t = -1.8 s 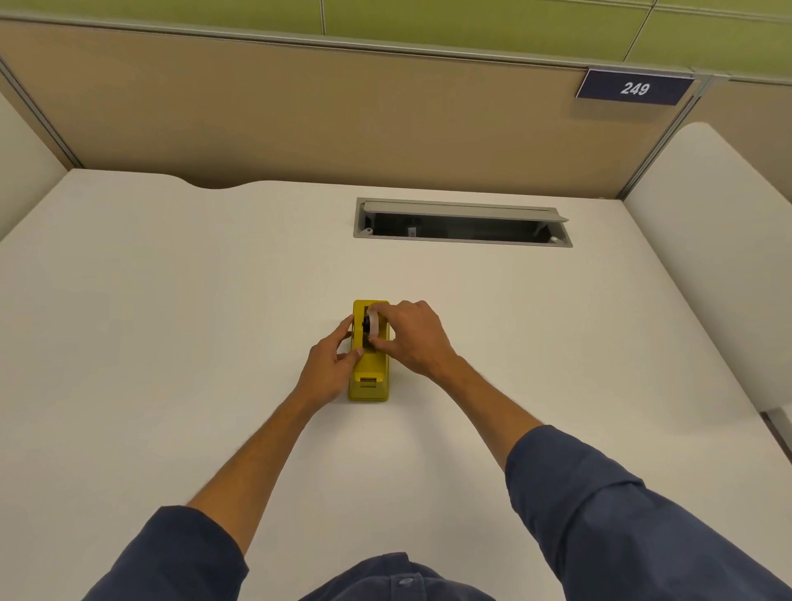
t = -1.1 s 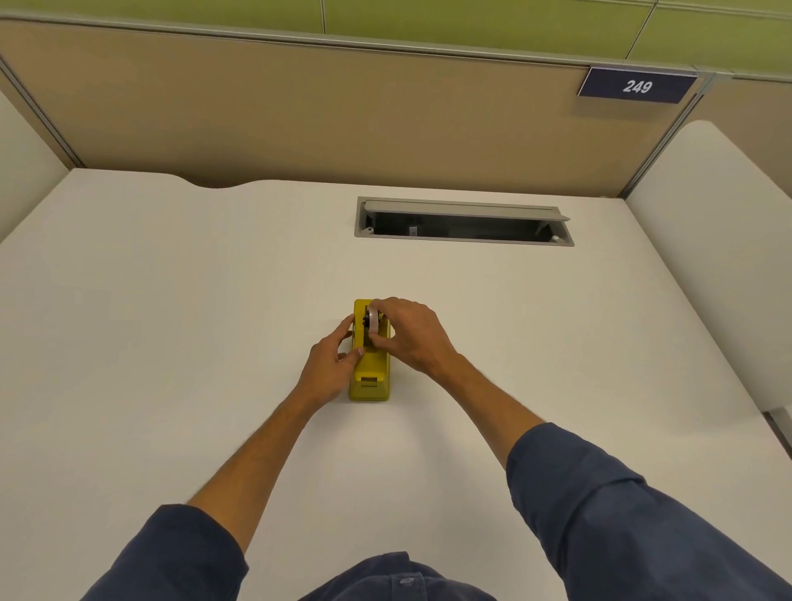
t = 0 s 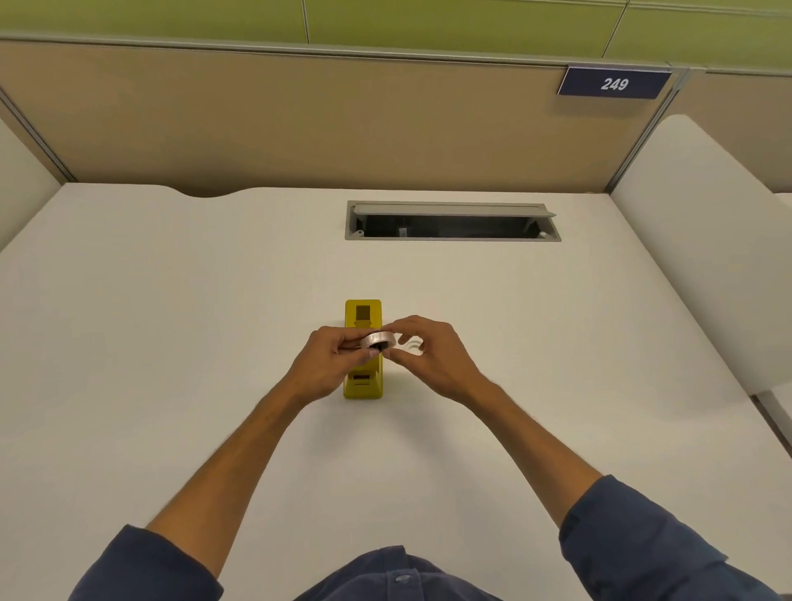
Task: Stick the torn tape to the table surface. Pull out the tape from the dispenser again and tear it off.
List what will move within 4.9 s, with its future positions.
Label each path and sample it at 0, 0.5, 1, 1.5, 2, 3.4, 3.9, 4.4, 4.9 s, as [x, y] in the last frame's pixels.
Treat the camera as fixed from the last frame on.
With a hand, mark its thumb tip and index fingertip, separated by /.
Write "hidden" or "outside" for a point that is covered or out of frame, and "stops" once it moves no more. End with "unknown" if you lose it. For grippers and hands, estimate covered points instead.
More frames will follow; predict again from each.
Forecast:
clear tape roll with black hub: [377, 341] [379, 339] [377, 328] [363, 314] [364, 317] [363, 317] [362, 320] [362, 327] [362, 330]
left hand: [376, 351]/[383, 329] [374, 346]/[380, 329] [355, 329]/[363, 315] [359, 355]/[347, 316] [358, 331]/[355, 306] [355, 328]/[355, 309] [358, 335]/[353, 306] [354, 338]/[346, 308] [364, 341]/[356, 308]
right hand: [384, 348]/[381, 328] [385, 346]/[388, 337] [377, 337]/[384, 332] [356, 317]/[365, 321] [361, 318]/[369, 323] [363, 320]/[367, 328] [355, 322]/[367, 317] [351, 339]/[357, 317] [362, 340]/[362, 312]

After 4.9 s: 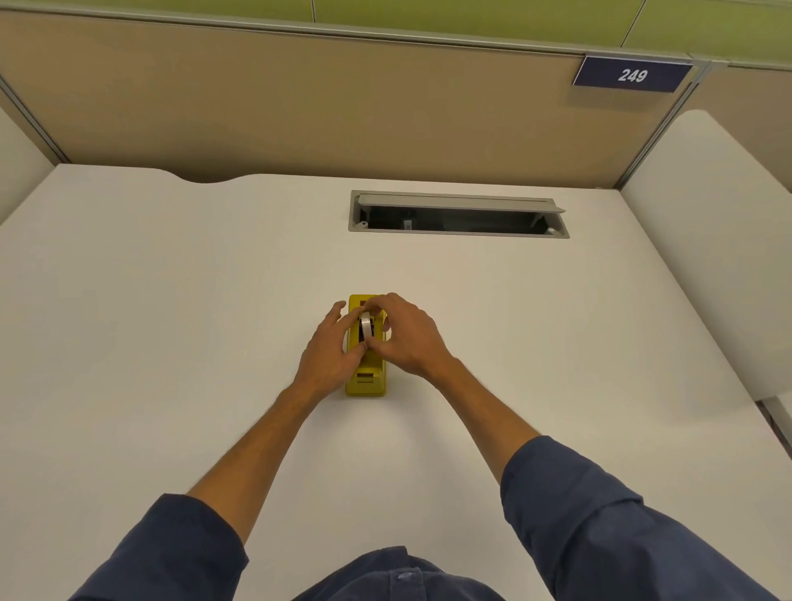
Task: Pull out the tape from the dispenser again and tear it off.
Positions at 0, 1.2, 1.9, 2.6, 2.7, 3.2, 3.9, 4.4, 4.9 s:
left hand: [367, 338]/[360, 303] [367, 335]/[363, 303] [369, 336]/[363, 304] [364, 340]/[359, 306] [364, 339]/[360, 306] [364, 339]/[359, 306] [362, 368]/[360, 349] [364, 380]/[363, 361] [362, 380]/[361, 362]
right hand: [366, 337]/[366, 309] [368, 326]/[368, 324] [374, 343]/[377, 343] [365, 338]/[367, 339] [364, 339]/[366, 341] [362, 349]/[364, 349] [366, 354]/[368, 353] [365, 359]/[367, 357] [366, 374]/[370, 374]

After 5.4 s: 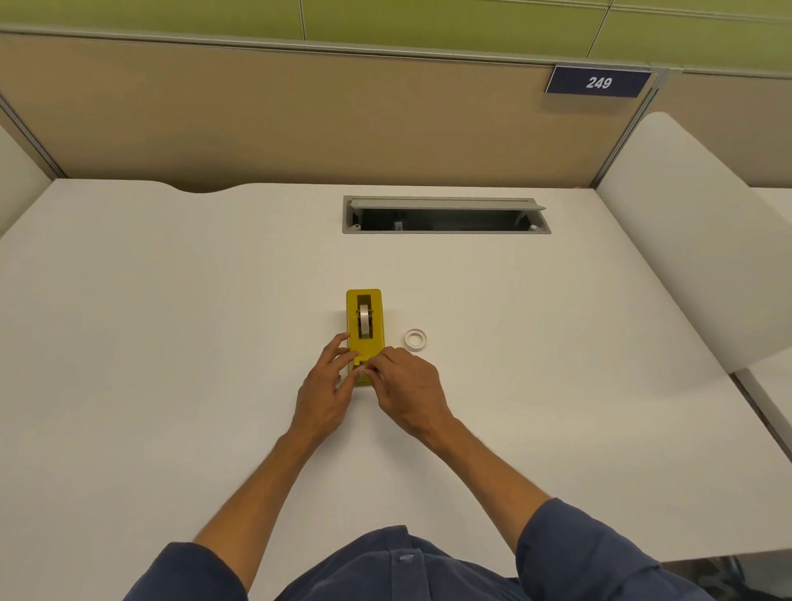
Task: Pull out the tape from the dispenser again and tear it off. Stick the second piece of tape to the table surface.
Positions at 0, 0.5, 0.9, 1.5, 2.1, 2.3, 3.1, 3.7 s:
right hand: [367, 372]/[371, 369] [364, 375]/[369, 370] [364, 380]/[368, 372] [369, 378]/[373, 369] [372, 376]/[374, 366] [380, 351]/[381, 348] [366, 343]/[367, 351] [357, 324]/[359, 299]

